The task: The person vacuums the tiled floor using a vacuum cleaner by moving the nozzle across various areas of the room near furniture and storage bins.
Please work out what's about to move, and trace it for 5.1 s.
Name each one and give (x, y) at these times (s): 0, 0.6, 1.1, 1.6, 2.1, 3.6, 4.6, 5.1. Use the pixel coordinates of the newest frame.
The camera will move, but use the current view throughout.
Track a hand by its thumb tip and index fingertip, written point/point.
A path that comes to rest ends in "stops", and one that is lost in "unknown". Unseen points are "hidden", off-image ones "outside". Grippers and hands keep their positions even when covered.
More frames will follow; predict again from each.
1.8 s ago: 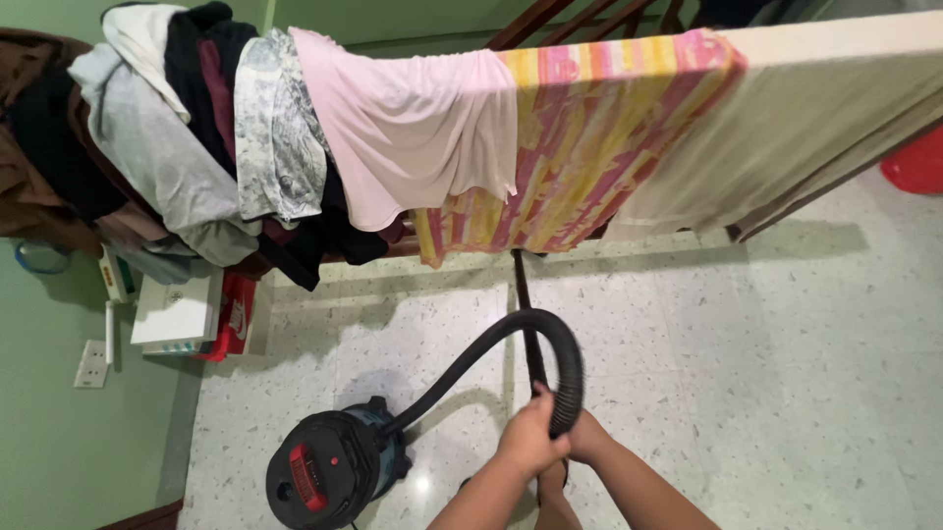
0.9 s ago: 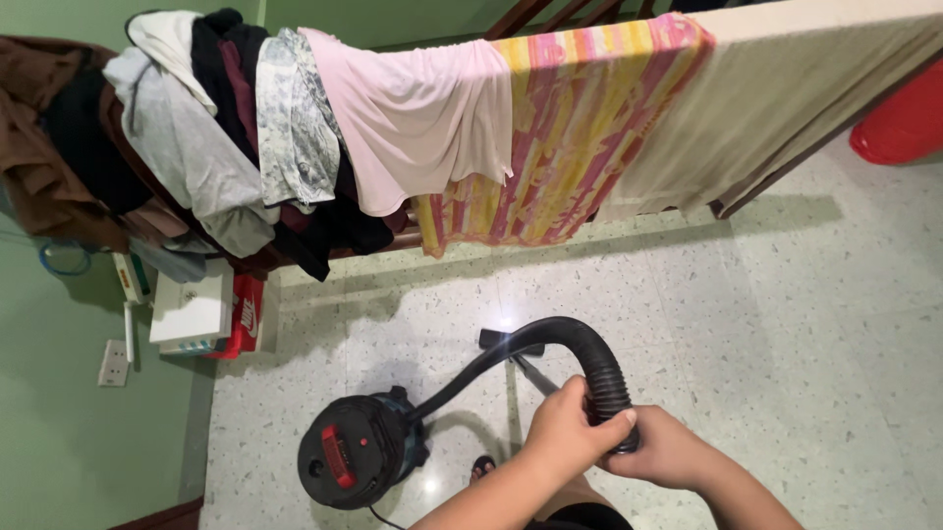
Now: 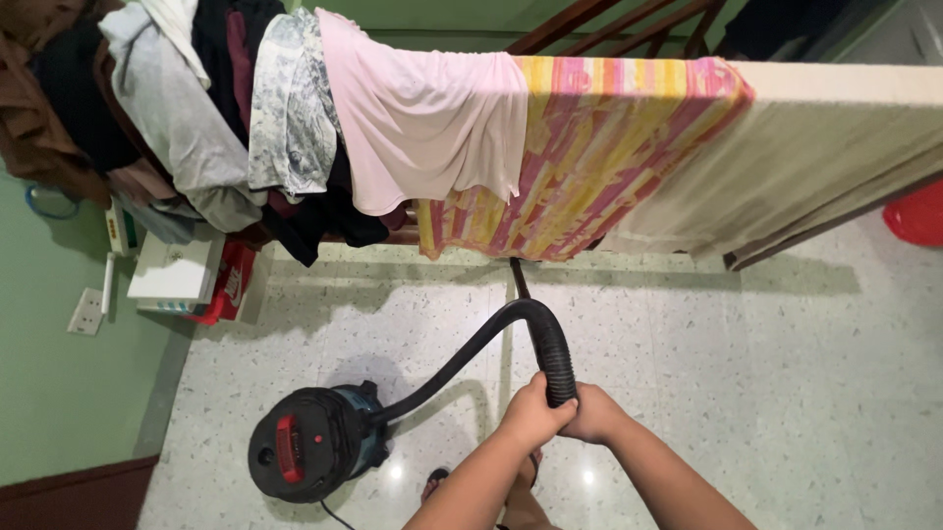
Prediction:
black vacuum hose with wand and floor nozzle: (547, 336) (561, 387) (552, 457) (578, 352) (589, 336) (593, 357) (607, 365) (583, 434)
left hand: (575, 403)/(557, 384) (594, 456)/(572, 429) outside/(561, 514) (605, 416)/(582, 396) (619, 393)/(598, 377) (617, 421)/(599, 402) (645, 424)/(612, 400) (626, 515)/(591, 479)
right hand: (549, 428)/(555, 407) (581, 489)/(579, 464) outside (576, 437)/(579, 413) (593, 417)/(594, 395) (593, 449)/(599, 425) (620, 452)/(621, 428) outside/(595, 522)

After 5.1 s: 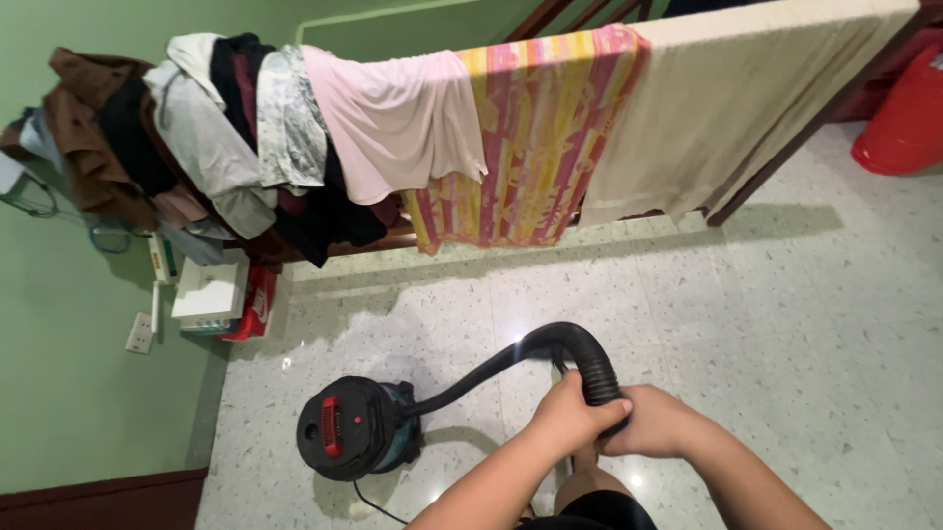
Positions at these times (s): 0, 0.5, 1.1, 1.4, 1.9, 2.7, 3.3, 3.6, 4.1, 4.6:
black vacuum hose with wand and floor nozzle: (584, 350) (591, 328) (603, 270) (649, 273) (664, 270) (658, 326) (670, 375) (659, 335) (660, 277) (689, 312)
black and blue vacuum canister with red handle: (357, 427) (357, 427) (357, 427) (357, 427) (414, 371) (433, 393) stops
left hand: (628, 409)/(596, 393) (628, 385)/(604, 365) (638, 305)/(613, 298) (696, 303)/(664, 298) (721, 319)/(680, 304) (694, 399)/(665, 375) (711, 456)/(674, 423) (703, 402)/(670, 376) (707, 324)/(678, 311) (745, 372)/(712, 350)
right hand: (607, 452)/(604, 430) (604, 419)/(606, 395) (616, 333)/(620, 320) (681, 333)/(677, 320) (695, 354)/(689, 333) (664, 421)/(667, 403) (673, 486)/(671, 459) (679, 432)/(676, 409) (688, 348)/(687, 334) (721, 401)/(709, 381)

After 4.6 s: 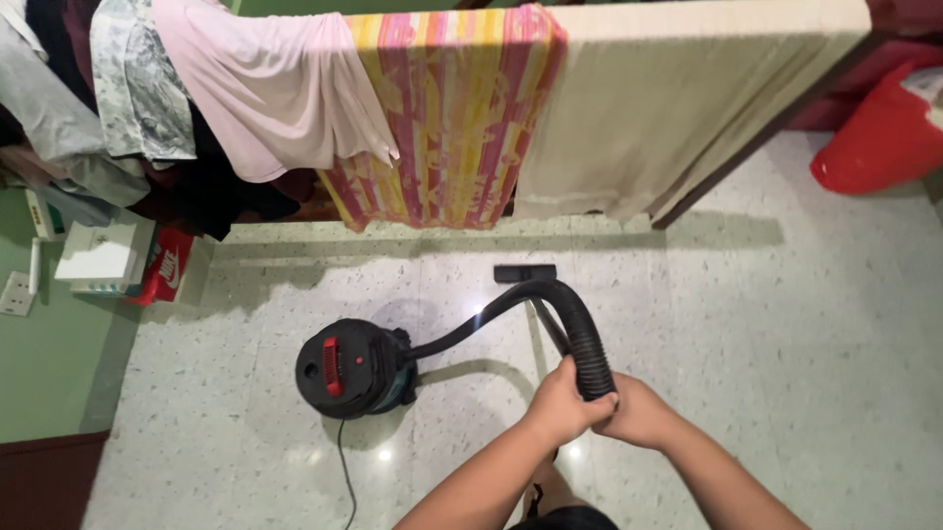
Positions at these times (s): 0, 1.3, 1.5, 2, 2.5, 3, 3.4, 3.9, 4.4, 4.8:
black vacuum hose with wand and floor nozzle: (578, 324) (558, 278) (568, 279) (599, 349) (567, 407) (586, 328) (640, 294) (736, 333) (666, 306) (652, 302)
black and blue vacuum canister with red handle: (354, 368) (354, 368) (354, 368) (354, 368) (354, 368) (354, 368) (354, 368) (482, 357) (462, 342) (462, 342)
left hand: (613, 399)/(591, 369) (588, 340)/(568, 322) (601, 343)/(580, 322) (637, 422)/(608, 391) (592, 487)/(573, 455) (619, 393)/(594, 368) (683, 348)/(649, 338) (801, 386)/(755, 371) (712, 369)/(675, 346) (684, 367)/(657, 346)
right hand: (593, 422)/(588, 398) (562, 359)/(567, 333) (575, 359)/(580, 333) (618, 445)/(614, 420) (574, 514)/(579, 485) (592, 411)/(594, 392) (647, 367)/(651, 349) (757, 419)/(747, 396) (667, 390)/(666, 367) (645, 385)/(646, 363)

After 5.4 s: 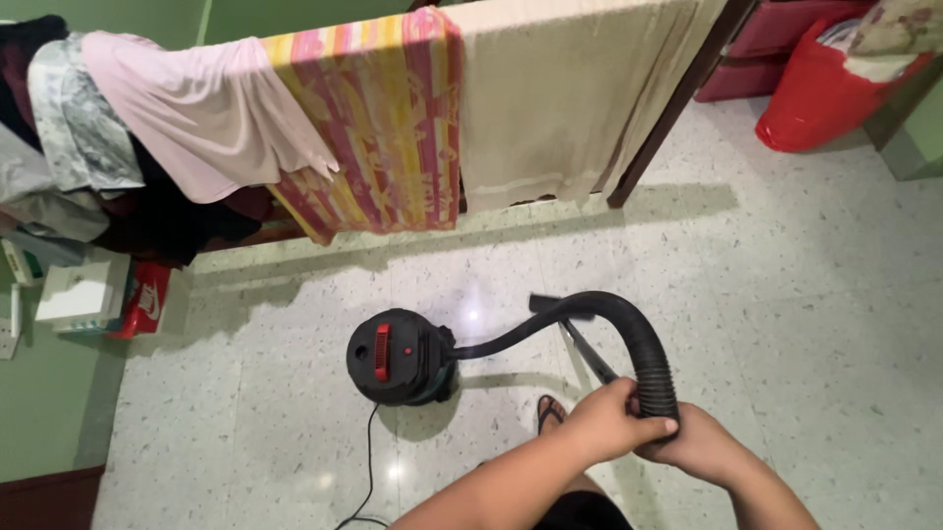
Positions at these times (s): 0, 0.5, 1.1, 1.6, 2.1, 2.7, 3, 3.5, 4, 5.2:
black vacuum hose with wand and floor nozzle: (638, 339) (595, 298) (642, 236) (650, 269) (637, 341) (628, 266) (652, 249) (664, 297) (659, 337) (651, 313)
left hand: (673, 431)/(642, 401) (633, 365)/(605, 345) (683, 280)/(656, 270) (696, 318)/(668, 305) (672, 410)/(650, 389) (669, 316)/(642, 304) (690, 289)/(662, 279) (712, 348)/(679, 332) (707, 391)/(670, 373) (684, 376)/(661, 352)
right hand: (635, 443)/(635, 424) (598, 395)/(601, 376) (650, 306)/(653, 298) (667, 352)/(661, 334) (641, 442)/(643, 424) (644, 347)/(637, 323) (661, 323)/(656, 300) (678, 381)/(670, 362) (679, 424)/(667, 401) (654, 396)/(652, 377)

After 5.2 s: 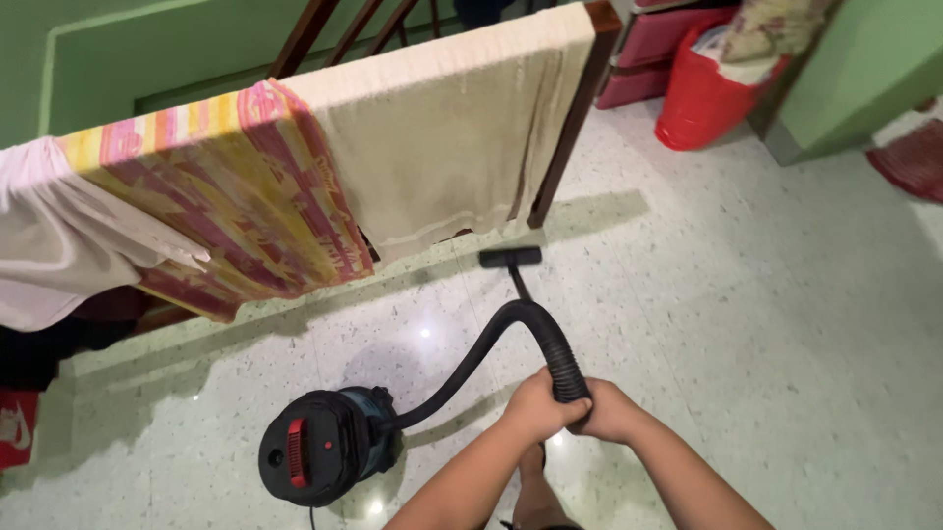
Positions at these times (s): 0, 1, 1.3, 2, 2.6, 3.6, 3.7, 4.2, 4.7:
black vacuum hose with wand and floor nozzle: (551, 340) (552, 371) (575, 304) (591, 390) (627, 394) (691, 404) (673, 433) outside (674, 470)
black and blue vacuum canister with red handle: (324, 445) (324, 445) (324, 445) (324, 445) (365, 426) (426, 419) stops
left hand: (587, 407)/(566, 381) (559, 438)/(554, 419) (593, 353)/(569, 332) (611, 368)/(587, 370) (649, 416)/(612, 400) (709, 486)/(680, 446) (695, 529)/(661, 483) outside outside/(663, 520)
right hand: (570, 425)/(567, 403) (532, 451)/(544, 431) (569, 370)/(574, 356) (567, 451)/(589, 435) (565, 460)/(594, 457) (640, 480)/(666, 471) (621, 522)/(649, 513) outside outside

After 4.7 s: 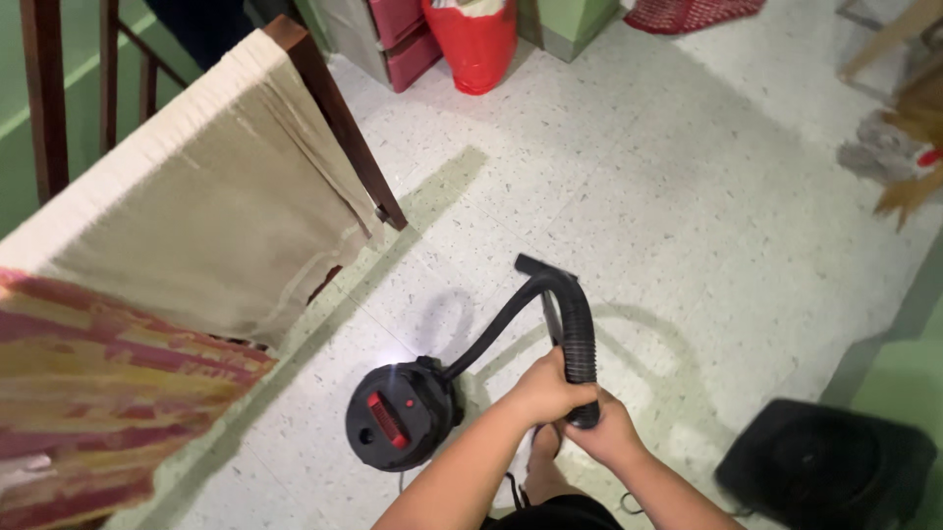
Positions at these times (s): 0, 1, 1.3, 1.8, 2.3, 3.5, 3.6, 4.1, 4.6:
black vacuum hose with wand and floor nozzle: (576, 327) (650, 306) (680, 325) (641, 436) (646, 472) (727, 518) outside (675, 526) (764, 462)
left hand: (596, 391)/(580, 369) (687, 366)/(655, 353) (711, 392)/(681, 374) (643, 518)/(625, 489) outside/(630, 529) outside outside outside (777, 529)/(750, 467)
right hand: (561, 420)/(570, 400) (631, 398)/(639, 384) (638, 416)/(650, 409) (569, 523)/(591, 511) outside outside outside outside (696, 529)/(715, 523)

